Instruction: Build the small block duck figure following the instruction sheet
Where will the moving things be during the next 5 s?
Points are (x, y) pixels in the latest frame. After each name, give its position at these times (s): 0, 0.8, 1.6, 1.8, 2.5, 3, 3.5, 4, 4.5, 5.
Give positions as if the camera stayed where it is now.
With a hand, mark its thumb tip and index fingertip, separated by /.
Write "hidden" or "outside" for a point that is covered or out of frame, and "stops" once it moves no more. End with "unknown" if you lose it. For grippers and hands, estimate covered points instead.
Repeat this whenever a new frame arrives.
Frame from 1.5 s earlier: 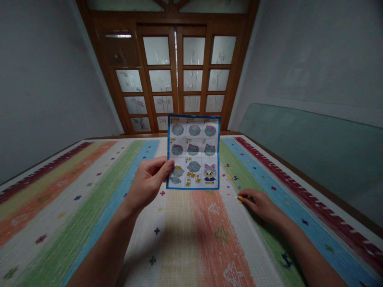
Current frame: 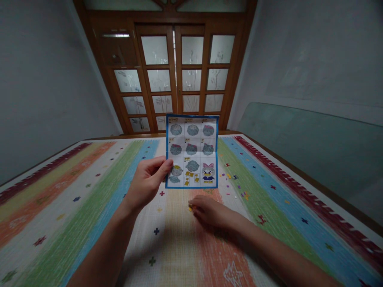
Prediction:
small yellow block: (229, 175) (229, 175) (199, 203) (195, 207) stops
right hand: (196, 208)/(193, 213) (233, 177)/(230, 179) (200, 204)/(199, 207) (199, 204)/(197, 208) (245, 170)/(244, 174) (245, 174)/(243, 175) stops

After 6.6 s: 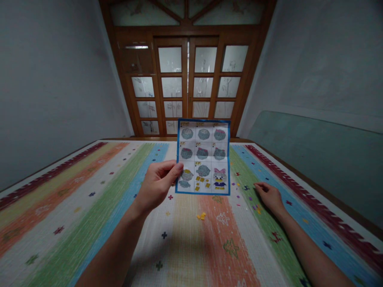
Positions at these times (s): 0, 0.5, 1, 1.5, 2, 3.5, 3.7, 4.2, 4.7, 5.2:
blue-bordered instruction sheet: (203, 157) (176, 148) (145, 171) (149, 180) stops
tiny pink-purple block: (254, 207) (254, 207) hidden hidden hidden (204, 195) hidden hidden hidden (195, 188)
left hand: (184, 165)/(172, 183) (169, 156)/(160, 170) (140, 172)/(133, 179) (145, 181)/(133, 181) (147, 162)/(137, 170) (209, 195)/(206, 194) (198, 187)/(196, 187) (195, 185)/(195, 187) (195, 185)/(196, 187) (197, 189)/(196, 187)
right hand: (255, 186)/(253, 187) (255, 186)/(251, 187) (244, 188)/(237, 186) (250, 188)/(243, 188) (249, 199)/(247, 199) (226, 192)/(220, 189) (239, 184)/(233, 182) (231, 182)/(228, 183) (235, 180)/(231, 181) (230, 185)/(227, 186)

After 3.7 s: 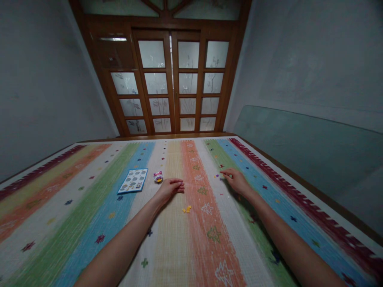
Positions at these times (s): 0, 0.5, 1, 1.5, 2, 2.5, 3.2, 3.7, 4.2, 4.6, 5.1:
right hand: (223, 175)/(218, 174) (217, 174)/(214, 176) (220, 172)/(217, 174) (216, 178)/(213, 178) (235, 182)/(232, 183) (238, 194)/(236, 196) (231, 195)/(228, 197) (238, 200)/(236, 202) (235, 199)/(233, 202) (234, 183)/(233, 185) (232, 185)/(229, 185)

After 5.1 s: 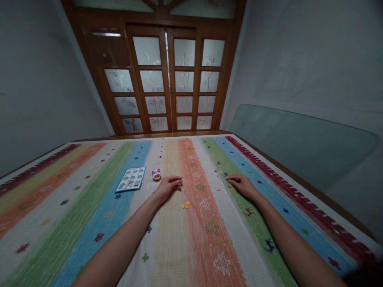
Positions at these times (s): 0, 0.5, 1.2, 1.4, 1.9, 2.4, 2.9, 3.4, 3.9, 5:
right hand: (229, 181)/(226, 181) (231, 179)/(227, 180) (228, 187)/(229, 188) (228, 187)/(228, 189) (230, 181)/(229, 184) (230, 184)/(229, 185) (231, 185)/(230, 186) (231, 183)/(228, 183) stops

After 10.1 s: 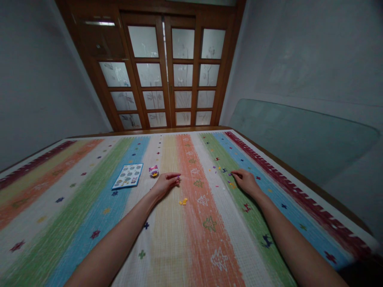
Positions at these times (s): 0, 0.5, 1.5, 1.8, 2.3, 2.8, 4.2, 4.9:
tiny pink-purple block: hidden (181, 182) hidden hidden hidden (188, 189) stops
left hand: (181, 179)/(180, 176) (184, 183)/(184, 181) (188, 186)/(192, 184) (186, 185)/(189, 186) (187, 185)/(191, 187) (187, 188)/(189, 190) (185, 183)/(187, 186) (185, 183)/(188, 187)
right hand: (233, 174)/(229, 175) (230, 175)/(227, 176) (228, 176)/(225, 177) (228, 177)/(225, 177) (229, 176)/(224, 177) (228, 175)/(227, 174) (232, 176)/(231, 178) (232, 183)/(227, 185)

